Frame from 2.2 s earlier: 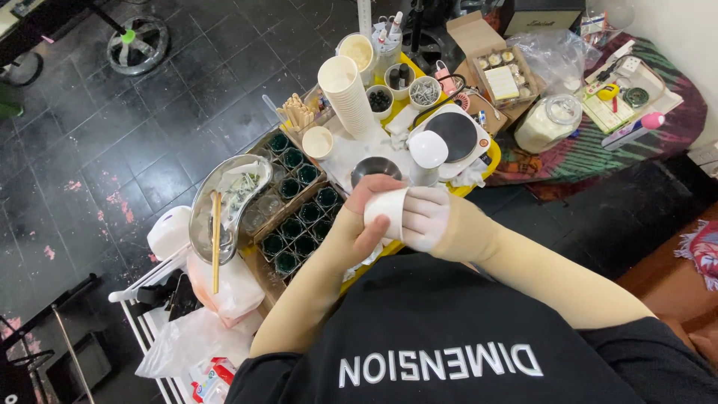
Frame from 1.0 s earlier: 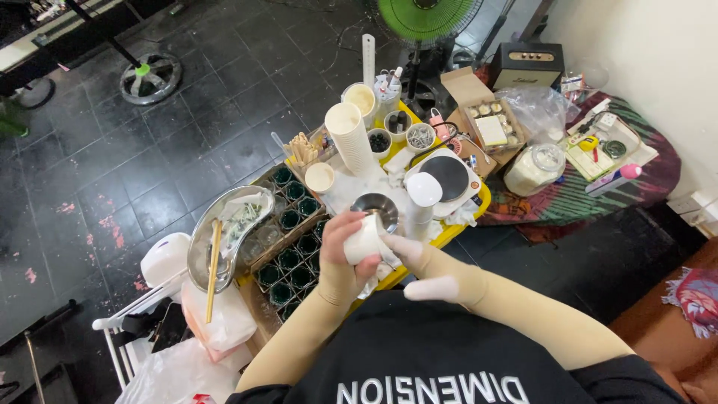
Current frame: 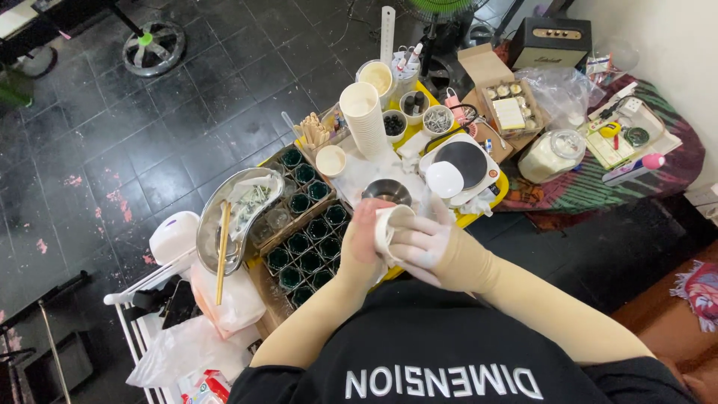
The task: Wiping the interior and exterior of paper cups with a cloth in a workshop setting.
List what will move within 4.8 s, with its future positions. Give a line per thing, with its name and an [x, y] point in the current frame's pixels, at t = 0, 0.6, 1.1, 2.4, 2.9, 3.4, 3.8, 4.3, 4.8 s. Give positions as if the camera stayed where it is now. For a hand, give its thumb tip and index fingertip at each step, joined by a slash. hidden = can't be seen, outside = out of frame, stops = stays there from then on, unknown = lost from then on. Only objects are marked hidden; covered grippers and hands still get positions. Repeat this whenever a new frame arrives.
white paper cup: [392, 231] [428, 222] [463, 204] [411, 213] [393, 196] [416, 237] [391, 203] [416, 207] [350, 160]
white wiping cloth: hidden hidden hidden [438, 208] [425, 188] [432, 210] [410, 186] [402, 177] [432, 214]
left hand: [365, 207]/[391, 209] [440, 245]/[419, 197] [489, 235]/[455, 182] [396, 200]/[414, 192] [400, 210]/[384, 179] [414, 239]/[401, 234] [395, 202]/[373, 163] [423, 235]/[427, 244] [343, 187]/[350, 179]
right hand: [403, 267]/[392, 249] [451, 254]/[438, 241] [489, 242]/[493, 222] [452, 226]/[434, 220] [438, 217]/[425, 195] [436, 232]/[423, 222] [428, 221]/[406, 200] [428, 171]/[400, 178] [441, 213]/[418, 215]

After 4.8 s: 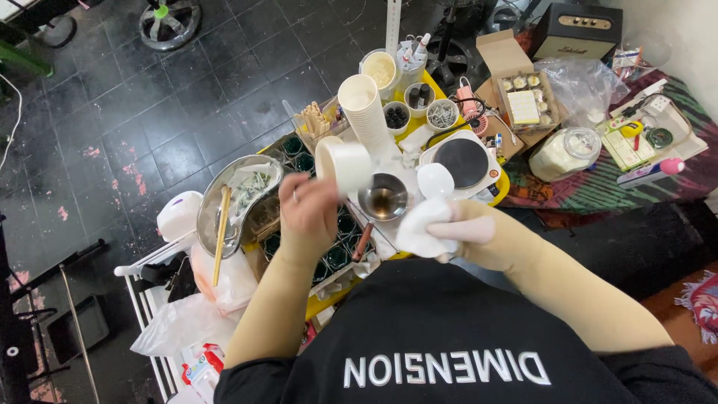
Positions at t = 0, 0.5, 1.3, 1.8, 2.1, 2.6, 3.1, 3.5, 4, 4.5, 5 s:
white paper cup: [344, 167] [327, 148] stops
white paper cup: [358, 93] [358, 93] [358, 93] [352, 91] [344, 111] [394, 126] [409, 139] [394, 146] [393, 221] [379, 223] [365, 221]
white wiping cloth: [423, 229] [480, 225] [482, 217] [475, 221] [461, 203] hidden hidden hidden [456, 223] [397, 235] [374, 244]
spray bottle with white top: [434, 185] [434, 185] [434, 185] [434, 185] [434, 185] [425, 195] [418, 195] [426, 192] stops
left hand: [334, 195]/[341, 189] [329, 164]/[334, 158] [334, 134]/[327, 117] [359, 116]/[359, 111] [366, 135]/[357, 136] [397, 152]/[423, 127] [408, 155]/[430, 133] [395, 169]/[388, 114] [394, 249]/[390, 194] [361, 216]/[373, 192] [329, 206]/[353, 193]
right hand: [433, 229]/[410, 228] [491, 227]/[471, 218] [494, 210]/[472, 207] [483, 211]/[464, 216] [445, 219]/[466, 170] [410, 216]/[411, 172] [403, 218]/[406, 181] [431, 225]/[434, 157] [473, 219]/[471, 207] [402, 248]/[393, 243] [374, 280]/[365, 253]

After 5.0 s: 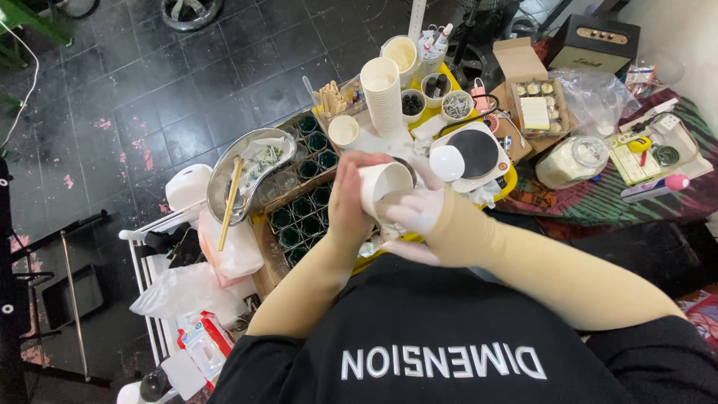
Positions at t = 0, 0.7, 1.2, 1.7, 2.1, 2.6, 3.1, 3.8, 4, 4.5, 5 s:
white paper cup: [384, 189] [375, 190] [369, 174] [376, 173] [388, 181] [390, 205] [402, 226] [412, 179] [426, 197] [340, 134] [346, 131]
white wiping cloth: [392, 209] hidden hidden hidden hidden hidden [418, 189] [425, 180] [436, 170] [451, 213] [472, 219]
left hand: [351, 170]/[373, 162] [344, 156]/[373, 166] [338, 178]/[364, 150] [363, 194]/[365, 152] [342, 164]/[394, 151] [368, 165]/[403, 183] [393, 238]/[382, 222] [402, 201]/[407, 196] [410, 217]/[419, 223] [350, 157]/[357, 151] [359, 147]/[355, 138]
right hand: [389, 243]/[383, 217] [389, 238]/[366, 207] [379, 221]/[370, 193] [390, 211]/[388, 195] [401, 216]/[392, 201] [400, 228]/[384, 216] [422, 210]/[415, 192] [429, 186]/[424, 150] [425, 203]/[426, 171] [454, 203]/[430, 208] [480, 208]/[457, 210]

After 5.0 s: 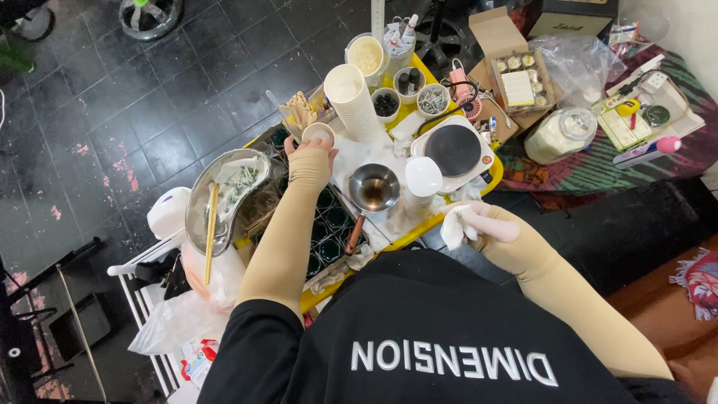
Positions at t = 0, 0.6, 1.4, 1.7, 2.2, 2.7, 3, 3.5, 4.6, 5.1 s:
white paper cup: [344, 84] [344, 84] [325, 92] [364, 150] [401, 131] [406, 133] [379, 147] [383, 209] [366, 213] [360, 205]
white wiping cloth: [457, 227] [456, 225] [465, 204] hidden hidden hidden [468, 164] [422, 194] [362, 245] [370, 239]
left hand: [334, 152]/[329, 144] [342, 117]/[335, 84] [342, 115]/[334, 113] [368, 175]/[370, 165] [407, 152]/[424, 129] [396, 152]/[426, 125] [390, 176]/[371, 108] [394, 244]/[388, 178] [340, 177]/[367, 184] [323, 188]/[340, 175]
right hand: [463, 215]/[440, 218] [462, 215]/[447, 223] [450, 221]/[449, 183] [423, 218]/[427, 143] [408, 211]/[406, 166] [407, 204]/[404, 178] [463, 181]/[459, 130] [438, 209]/[420, 192] [381, 252]/[362, 234] [381, 250]/[363, 226]

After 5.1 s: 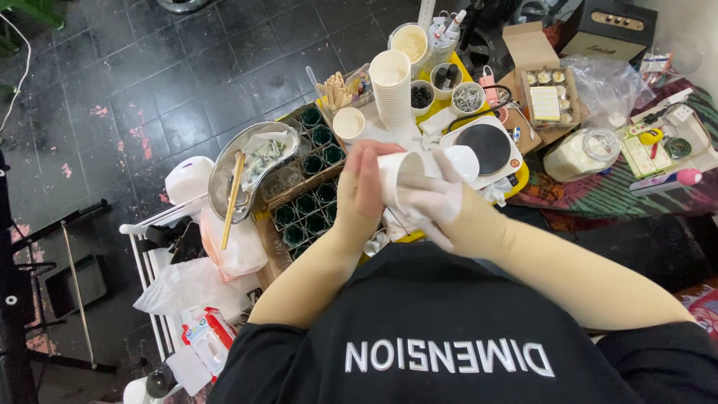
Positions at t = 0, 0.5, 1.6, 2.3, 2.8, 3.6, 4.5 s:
white wiping cloth: [406, 213] [413, 193] [398, 208] [401, 211] [396, 216] [422, 209] hidden
left hand: [369, 157]/[384, 149] [376, 151]/[395, 159] [371, 154]/[389, 159] [364, 159]/[384, 160] [374, 154]/[402, 169] [408, 216]/[385, 163] [364, 170]/[409, 179]
right hand: [414, 226]/[401, 199] [434, 199]/[416, 173] [413, 223]/[388, 190] [397, 236]/[383, 184] [408, 217]/[377, 207] [420, 209]/[408, 184] [414, 219]/[387, 209]

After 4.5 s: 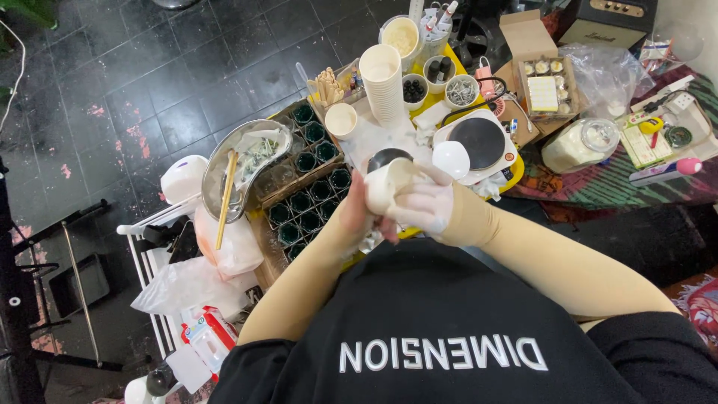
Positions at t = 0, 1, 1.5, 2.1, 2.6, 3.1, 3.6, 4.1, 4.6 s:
white paper cup: [388, 186] [403, 235] [384, 195] [399, 203] [372, 163] [340, 108] [343, 120] hidden hidden
white wiping cloth: hidden [410, 182] [391, 178] [389, 167] [411, 207] [516, 210] [524, 195] [519, 204] [514, 206]
left hand: [357, 170]/[403, 179] [383, 238]/[376, 233] [383, 207]/[393, 185] [383, 222]/[396, 223] [372, 196]/[368, 203] [340, 125]/[351, 117] [342, 143]/[352, 134] [392, 92]/[397, 59] [390, 87]/[381, 84]
right hand: [409, 220]/[381, 210] [414, 191]/[394, 143] [396, 223]/[374, 208] [413, 214]/[390, 167] [419, 225]/[387, 189] [533, 241]/[506, 180] [542, 191]/[523, 166] [535, 199]/[515, 179] [526, 200]/[506, 182]

